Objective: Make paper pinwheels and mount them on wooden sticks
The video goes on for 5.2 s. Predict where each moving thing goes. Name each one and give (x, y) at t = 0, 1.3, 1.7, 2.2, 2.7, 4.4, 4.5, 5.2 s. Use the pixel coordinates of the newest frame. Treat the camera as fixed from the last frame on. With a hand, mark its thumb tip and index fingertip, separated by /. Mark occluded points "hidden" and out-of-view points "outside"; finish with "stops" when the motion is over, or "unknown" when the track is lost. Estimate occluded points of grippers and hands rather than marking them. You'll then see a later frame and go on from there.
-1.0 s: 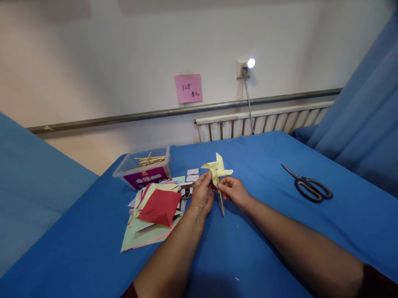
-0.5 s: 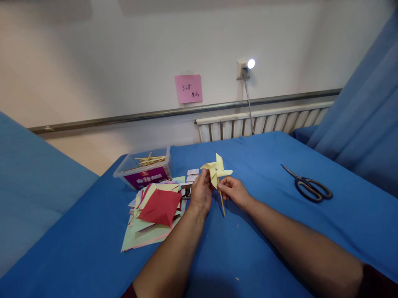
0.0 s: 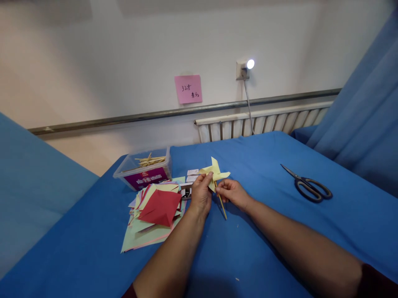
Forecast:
yellow paper pinwheel on a wooden stick: (213, 175) (208, 173) (206, 172) (216, 155) (203, 154) stops
red paper square with diagonal cuts: (161, 207) (161, 207) (161, 207) (161, 207) (161, 207) (161, 207) (161, 207) (219, 174)
left hand: (213, 173)/(211, 175) (208, 174)/(206, 176) (207, 174)/(204, 176) (210, 178)/(207, 177) (209, 181)/(206, 177) unknown
right hand: (215, 189)/(219, 191) (209, 207)/(216, 205) (211, 209)/(215, 209) (218, 178)/(220, 182) (206, 167)/(208, 168) unknown

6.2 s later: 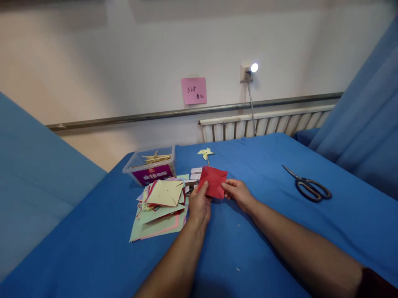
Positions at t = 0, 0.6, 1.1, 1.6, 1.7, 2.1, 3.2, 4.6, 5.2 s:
red paper square with diagonal cuts: (213, 182) (220, 171) (214, 181) (212, 180) (212, 181) (210, 180) (215, 184) stops
left hand: (209, 182)/(208, 181) (203, 180)/(209, 181) (201, 179)/(207, 172) (207, 181)/(210, 176) (206, 181)/(209, 176) (210, 182)/(210, 178) (219, 186)/(219, 181) stops
right hand: (221, 184)/(222, 189) (228, 181)/(221, 177) (228, 185)/(220, 173) (227, 186)/(220, 174) (227, 186)/(220, 175) (223, 191)/(216, 185) (222, 184)/(225, 188) (221, 184)/(225, 190) (220, 186)/(224, 191)

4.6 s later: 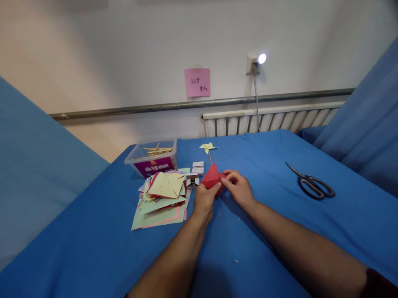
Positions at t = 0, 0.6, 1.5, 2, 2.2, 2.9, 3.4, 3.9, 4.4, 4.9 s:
red paper square with diagonal cuts: (213, 177) (213, 177) (221, 182) (223, 180) (222, 180) (225, 178) (221, 180) (210, 177) stops
left hand: (223, 182)/(220, 178) (221, 181)/(219, 178) (222, 189)/(220, 179) (222, 183)/(220, 179) (222, 184)/(219, 178) (220, 180)/(221, 181) (222, 183)/(219, 184) (211, 179)/(208, 180) (212, 181)/(210, 179) (213, 182)/(210, 180)
right hand: (222, 178)/(226, 184) (220, 180)/(225, 185) (221, 184)/(222, 176) (224, 178)/(227, 173) (223, 178)/(226, 173) (227, 175)/(231, 172) (223, 179)/(226, 174) (226, 182)/(228, 165) (218, 187)/(216, 183) (220, 185)/(217, 181)

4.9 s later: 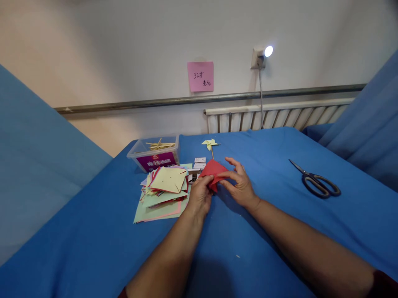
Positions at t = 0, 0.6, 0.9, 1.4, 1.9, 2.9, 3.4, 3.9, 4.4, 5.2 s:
red paper square with diagonal cuts: (214, 174) (214, 174) (215, 174) (217, 177) (218, 178) (218, 178) (218, 179) (219, 179) (222, 176) (226, 180)
left hand: (215, 177)/(212, 176) (214, 177)/(211, 173) (216, 177)/(213, 177) (220, 178)/(217, 178) (222, 179)/(220, 180) (224, 180)/(221, 179) (225, 179)/(222, 179) (225, 180)/(222, 179) (221, 180)/(219, 180) (223, 182)/(220, 182)
right hand: (222, 181)/(219, 176) (222, 182)/(220, 180) (222, 180)/(224, 181) (226, 181)/(229, 183) (229, 183)/(230, 185) (228, 181)/(229, 184) (228, 181)/(229, 183) (229, 180)/(229, 183) (233, 165)/(228, 171) (222, 179)/(221, 177)

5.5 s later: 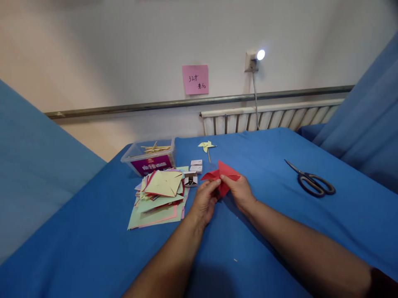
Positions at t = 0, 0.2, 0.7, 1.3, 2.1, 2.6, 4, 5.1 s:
red paper square with diagonal cuts: (221, 178) (221, 180) (221, 179) (216, 180) (212, 179) (213, 180) (215, 184) (215, 184)
left hand: (220, 181)/(219, 181) (220, 181)/(218, 182) (218, 179)/(217, 179) (216, 180)/(215, 180) (213, 180)/(211, 179) (213, 181)/(211, 178) (219, 183)/(218, 184) (220, 183)/(217, 186)
right hand: (221, 176)/(219, 174) (221, 176)/(219, 175) (222, 175)/(221, 173) (222, 175)/(219, 174) (219, 189)/(217, 185) (221, 185)/(219, 182) (225, 186)/(227, 189) (224, 184)/(226, 187)

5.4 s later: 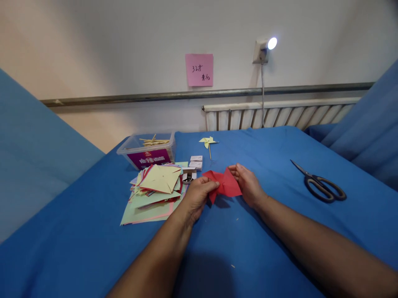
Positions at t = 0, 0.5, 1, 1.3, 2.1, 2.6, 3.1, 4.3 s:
red paper square with diagonal cuts: (222, 184) (222, 195) (224, 178) (224, 178) (222, 184) (212, 180) (213, 180) (219, 180)
left hand: (221, 184)/(219, 184) (221, 196)/(222, 197) (221, 180)/(220, 179) (221, 179)/(221, 180) (224, 183)/(222, 183) (212, 178)/(211, 173) (215, 181)/(214, 175) (222, 182)/(221, 179)
right hand: (237, 165)/(229, 171) (221, 193)/(226, 193) (226, 176)/(228, 180) (226, 176)/(227, 179) (223, 180)/(224, 183) (228, 190)/(222, 175) (221, 188)/(218, 188) (229, 181)/(229, 185)

